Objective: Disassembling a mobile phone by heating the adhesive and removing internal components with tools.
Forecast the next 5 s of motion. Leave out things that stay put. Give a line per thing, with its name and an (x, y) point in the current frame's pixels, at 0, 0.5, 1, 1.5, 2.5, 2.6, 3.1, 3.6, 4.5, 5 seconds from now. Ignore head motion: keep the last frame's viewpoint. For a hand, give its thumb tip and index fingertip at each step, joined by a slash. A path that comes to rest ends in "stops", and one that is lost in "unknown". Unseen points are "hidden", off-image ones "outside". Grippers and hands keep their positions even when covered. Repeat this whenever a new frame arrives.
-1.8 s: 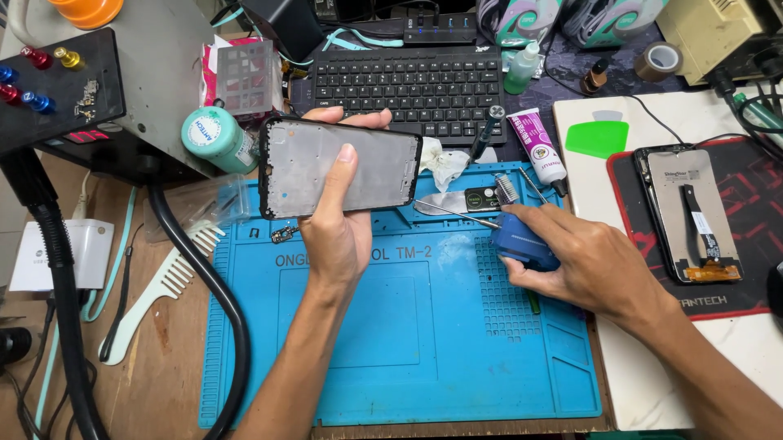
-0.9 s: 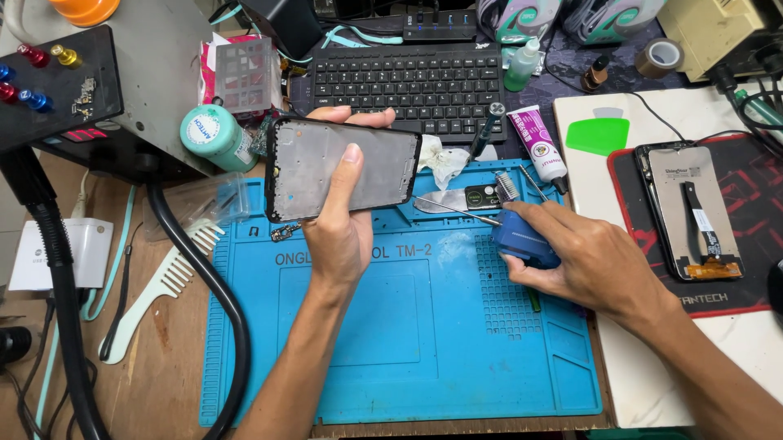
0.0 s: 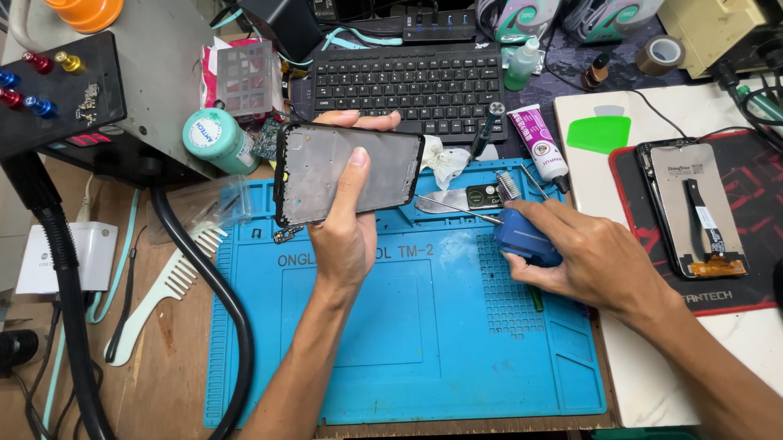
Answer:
black phone frame with silver plate: (350, 172) (351, 172) (355, 175) (365, 182) (374, 188) (373, 187) (373, 188) (372, 187) (371, 186) (357, 178)
left hand: (364, 150)/(353, 122) (364, 151)/(353, 123) (371, 153)/(363, 124) (381, 160)/(386, 129) (393, 168)/(398, 138) (393, 167)/(398, 138) (392, 166)/(401, 136) (390, 166)/(395, 136) (389, 166)/(396, 134) (372, 156)/(369, 123)

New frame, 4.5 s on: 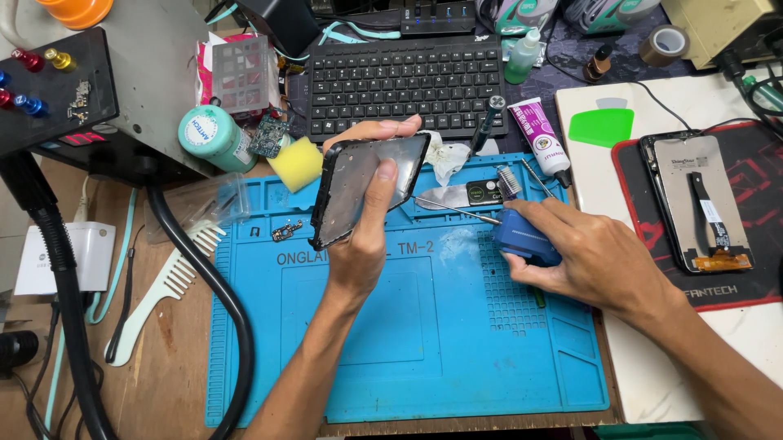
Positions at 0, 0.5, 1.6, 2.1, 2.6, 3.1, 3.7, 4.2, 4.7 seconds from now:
black phone frame with silver plate: (369, 185) (354, 177) (340, 166) (356, 177) (363, 181) stops
left hand: (388, 164)/(394, 130) (369, 153)/(367, 120) (345, 145)/(330, 111) (372, 153)/(371, 121) (381, 159)/(385, 127) stops

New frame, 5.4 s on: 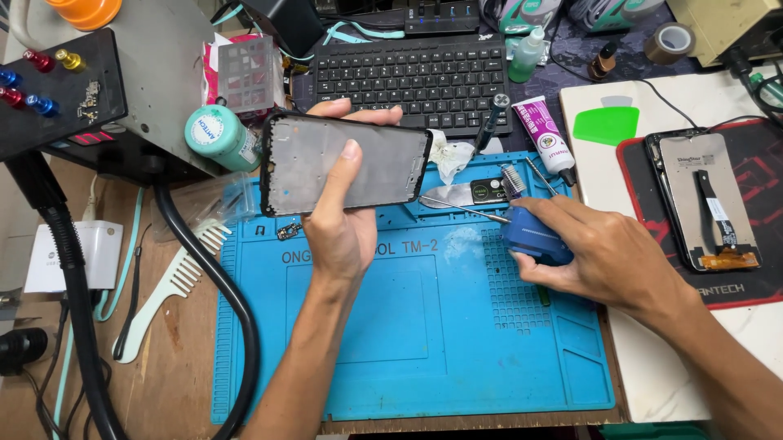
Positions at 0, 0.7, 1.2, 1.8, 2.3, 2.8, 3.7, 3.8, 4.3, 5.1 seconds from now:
black phone frame with silver plate: (347, 164) (337, 162) (364, 177) (428, 182) (445, 194) stops
blue rotary glue remover tool: (537, 236) (531, 242) (540, 233) (520, 260) (520, 270) (521, 269) (524, 262) stops
left hand: (354, 145)/(345, 110) (338, 141)/(320, 109) (348, 162)/(361, 145) (400, 148)/(466, 154) (422, 157)/(478, 162) (423, 158)/(480, 164) (424, 156)/(482, 162) stops
right hand: (518, 262)/(516, 204) (511, 269)/(510, 211) (514, 258)/(509, 206) (500, 287)/(488, 230) (504, 293)/(492, 238) (506, 291)/(490, 235) (506, 288)/(495, 231) (506, 289)/(494, 231) (505, 289)/(495, 232) (508, 282)/(503, 227)

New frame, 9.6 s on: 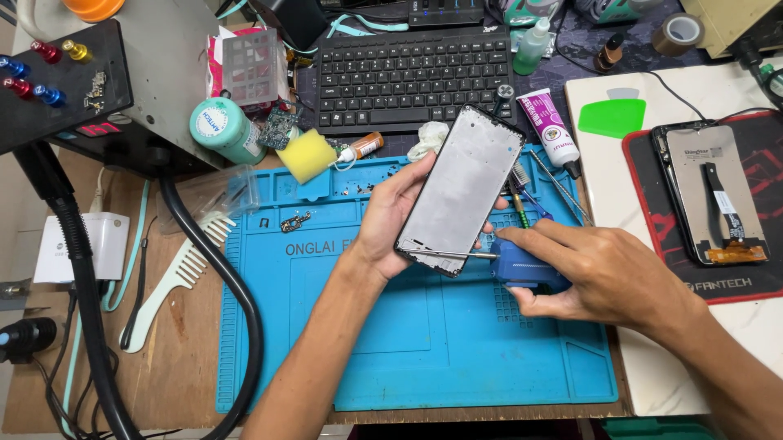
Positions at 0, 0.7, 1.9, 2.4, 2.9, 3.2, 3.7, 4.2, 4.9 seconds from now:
black phone frame with silver plate: (460, 191) (459, 192) (464, 191) (465, 198) (526, 254) (570, 391) stops
blue rotary glue remover tool: (532, 268) (532, 267) (535, 267) (547, 248) (560, 258) (586, 264) (582, 268) (597, 260) (583, 280)
left hand: (435, 155)/(490, 157) (436, 156)/(489, 157) (437, 156)/(492, 157) (433, 156)/(481, 167) (478, 188)/(494, 194) (495, 206)/(490, 185) (449, 223)/(446, 221) (321, 214)/(323, 221) (445, 263)/(429, 262)
right hand: (517, 287)/(497, 232) (517, 286)/(499, 231) (519, 286)/(504, 230) (528, 274)/(505, 223) (544, 241)/(512, 224) (554, 252)/(514, 238) (552, 277)/(513, 259) (567, 265)/(538, 259) (551, 294)/(535, 286)

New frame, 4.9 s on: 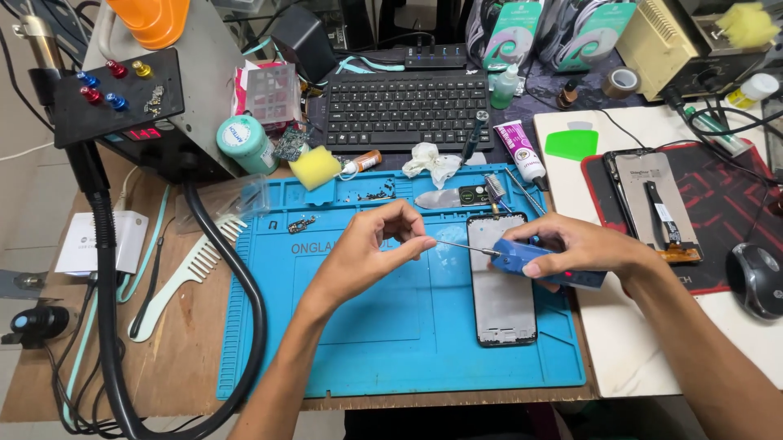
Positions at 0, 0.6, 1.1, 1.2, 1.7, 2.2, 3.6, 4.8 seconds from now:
black phone frame with silver plate: (502, 280) (502, 280) (502, 280) (502, 280) (502, 280) (502, 280) (488, 191) (421, 122)
blue rotary glue remover tool: (548, 264) (546, 272) (557, 253) (551, 258) (547, 256) (548, 252) (539, 230) (512, 244)
left hand: (434, 241)/(421, 241) (422, 262)/(418, 264) (368, 236)/(360, 240) (382, 235)/(386, 243) (410, 220)/(413, 217) (426, 184)/(418, 209) (455, 183)/(496, 188) (396, 162)/(440, 150)
right hand: (522, 274)/(510, 274) (525, 283)/(491, 272) (544, 261)/(508, 262) (534, 268)/(508, 267) (527, 261)/(497, 255) (530, 255)/(502, 252) (545, 229)/(503, 198) (497, 265)/(488, 216)

